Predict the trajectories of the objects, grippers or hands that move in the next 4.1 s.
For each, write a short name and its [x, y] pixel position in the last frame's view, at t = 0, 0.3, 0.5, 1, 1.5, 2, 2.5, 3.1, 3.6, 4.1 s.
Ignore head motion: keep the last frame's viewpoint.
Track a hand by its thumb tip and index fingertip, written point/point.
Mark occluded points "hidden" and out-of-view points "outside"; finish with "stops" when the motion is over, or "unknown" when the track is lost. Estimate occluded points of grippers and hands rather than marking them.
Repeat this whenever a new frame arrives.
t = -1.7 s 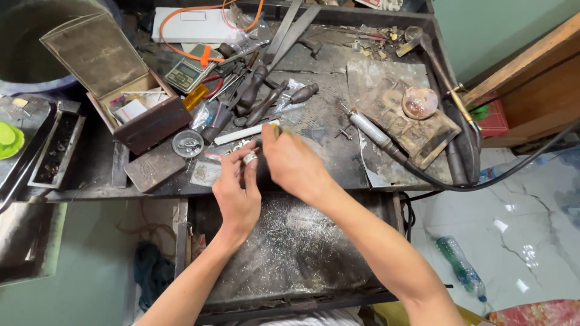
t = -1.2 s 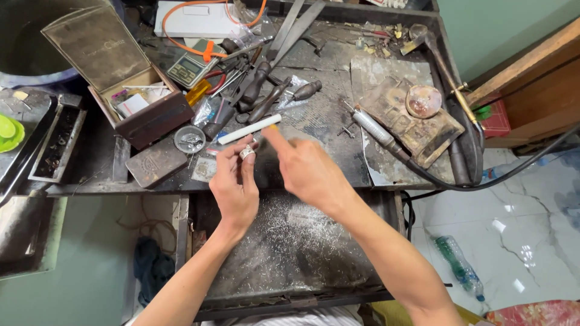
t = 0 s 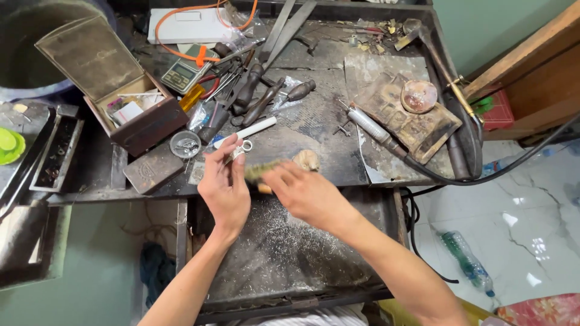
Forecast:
silver ring: [237, 152] [253, 155] [263, 168] [280, 173] [287, 178] [281, 170] [283, 175] [280, 165] stops
yellow-handled paintbrush: [263, 176] [284, 199] [322, 189] [333, 189] [329, 179] [336, 170] [332, 172] [358, 146] [338, 83] [333, 85]
silver rotary handpiece with black cable: [370, 128] [370, 128] [370, 128] [370, 128] [370, 128] [370, 128] [370, 128] [370, 128] [370, 128] [360, 118]
left hand: [239, 155]/[235, 149] [258, 162]/[254, 148] [263, 172]/[264, 168] [283, 181]/[280, 170] [283, 183]/[286, 173] [284, 174]/[290, 176] [290, 184]/[283, 176] [284, 174]/[282, 160] [287, 179]/[291, 168] [300, 203]/[304, 193]
right hand: [288, 176]/[261, 175] [302, 207]/[290, 201] [336, 199]/[329, 191] [348, 208]/[334, 188] [338, 195]/[354, 172] [347, 186]/[364, 162] [343, 188]/[356, 162] [363, 152]/[394, 128] [351, 77]/[361, 68] [342, 127]/[344, 115]

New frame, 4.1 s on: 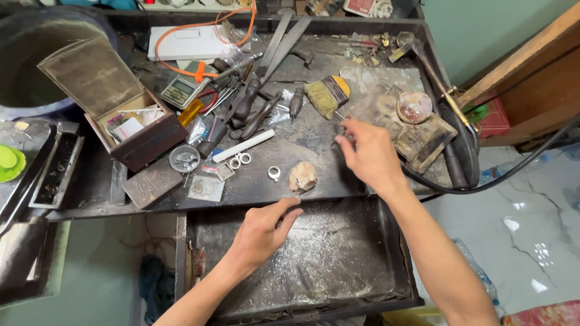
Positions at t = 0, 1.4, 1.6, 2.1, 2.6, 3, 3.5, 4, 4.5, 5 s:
silver rotary handpiece with black cable: [355, 131] [329, 182] [336, 208] [311, 201] [307, 207] [306, 210] [289, 206] [287, 208] [289, 206] [312, 199]
small metal chuck key: [338, 139] hidden hidden [323, 200] [325, 203] [323, 204] hidden hidden hidden hidden
thin rotary bit with reddish tip: hidden hidden [301, 193] [303, 192] hidden hidden hidden hidden [281, 186] [288, 194]
left hand: [299, 215]/[302, 206] [311, 205]/[305, 182] [309, 197]/[311, 184] [312, 195]/[314, 183] [318, 203]/[321, 194] [316, 206]/[322, 200] [303, 188]/[311, 186] [303, 188]/[310, 189] [294, 185]/[301, 185] [300, 190]/[306, 190]
right hand: [339, 139]/[340, 126] [320, 182]/[325, 168] [316, 204]/[317, 183] [330, 203]/[332, 200] [325, 207]/[333, 202] [322, 210]/[335, 183] [316, 193]/[304, 200] [323, 193]/[306, 193] [321, 194]/[307, 184] [325, 196]/[325, 181]

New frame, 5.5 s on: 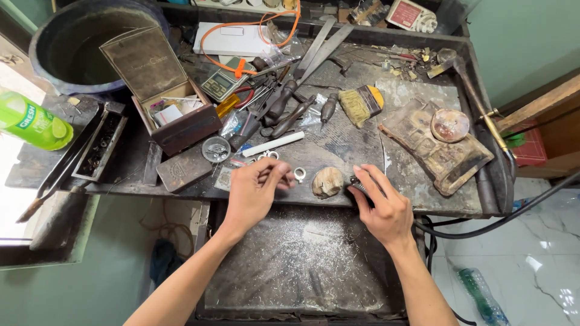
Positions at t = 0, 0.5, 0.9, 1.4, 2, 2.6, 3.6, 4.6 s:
small round clear dish of bits: [216, 149] [216, 149] [216, 145] [259, 172] [270, 175] stops
thin rotary bit with reddish tip: [239, 163] [249, 156] stops
left hand: [286, 167]/[293, 172] [295, 197]/[302, 189] [212, 167]/[213, 164] [250, 189]/[255, 183] [259, 165]/[264, 158] [246, 152]/[250, 136] [279, 149]/[282, 149] [266, 174]/[264, 175]

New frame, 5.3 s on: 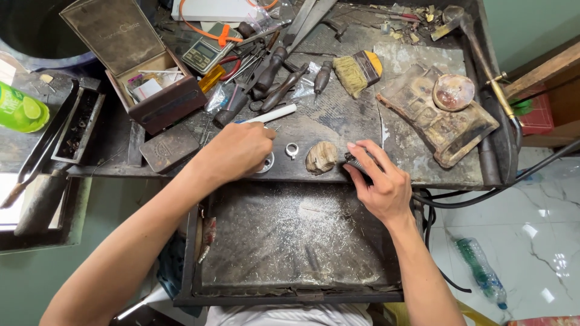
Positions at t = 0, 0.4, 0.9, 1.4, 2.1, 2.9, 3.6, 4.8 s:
silver rotary handpiece with black cable: [354, 161] [354, 162] [353, 163] [353, 164] [357, 170] [338, 183] stops
small round clear dish of bits: [265, 162] [249, 153] [246, 152] [247, 153] [244, 153] stops
left hand: [260, 154]/[260, 154] [244, 147]/[239, 147] [240, 147]/[237, 147] [242, 147]/[235, 147] [267, 169]/[276, 161] [318, 182]/[319, 178] [319, 178]/[323, 171] [325, 178]/[325, 173]
right hand: [348, 164]/[348, 148] [348, 164]/[347, 148] [347, 166]/[347, 150] [347, 166]/[347, 151] [348, 171]/[352, 154] [343, 186]/[342, 172] [351, 190]/[347, 186] [358, 189]/[343, 179]

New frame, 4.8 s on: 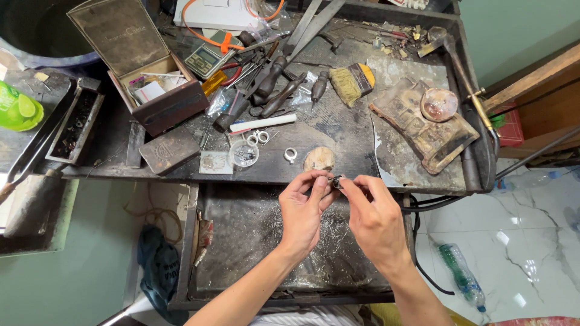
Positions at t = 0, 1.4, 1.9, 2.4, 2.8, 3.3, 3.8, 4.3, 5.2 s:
silver rotary handpiece with black cable: [336, 183] [330, 187] [338, 185] [341, 184] [342, 185] [342, 186] [344, 187] stops
small metal chuck key: hidden hidden [346, 184] [350, 185] [347, 194] [347, 193] [352, 195] [353, 192] hidden
left hand: [326, 179]/[326, 174] [329, 179]/[330, 175] [332, 180]/[337, 172] [333, 183]/[335, 178] [337, 186]/[336, 175] [338, 188]/[337, 179] [340, 190]/[338, 182] [339, 189]/[338, 182] [341, 195]/[339, 191]
right hand: [357, 189]/[344, 179] [335, 196]/[334, 182] [360, 190]/[346, 185] [358, 199]/[347, 188] [355, 201]/[349, 186] [372, 210]/[349, 184] [380, 212]/[354, 185] [362, 202]/[355, 184] [350, 196]/[356, 197]

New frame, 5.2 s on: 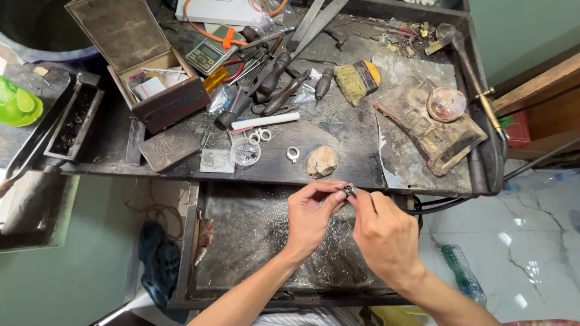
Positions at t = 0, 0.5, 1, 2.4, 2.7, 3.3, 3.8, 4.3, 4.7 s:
silver rotary handpiece with black cable: [349, 190] [350, 190] [349, 192] [397, 206] [398, 199] [400, 164] [373, 134] [372, 136] [383, 140]
small round clear dish of bits: [246, 152] [246, 152] [246, 152] [251, 153] [229, 141] [217, 136] stops
white cylindrical stick: [266, 120] [266, 120] [266, 120] [266, 120] [266, 120] [266, 120] [291, 122] [307, 123] [281, 120]
left hand: [344, 195]/[342, 191] [344, 193]/[340, 193] [342, 194]/[339, 193] [264, 161]/[257, 145] [233, 156]/[234, 153] [271, 122]/[269, 115] [287, 126]/[292, 123] [308, 123]/[308, 122] [296, 141]/[302, 133]
right hand: [353, 196]/[359, 197] [354, 196]/[357, 200] [353, 195]/[354, 204] [381, 199]/[393, 195] [386, 190]/[388, 190] [386, 155]/[394, 157] [356, 127]/[363, 131] [359, 135]/[366, 136] [369, 131]/[377, 132]

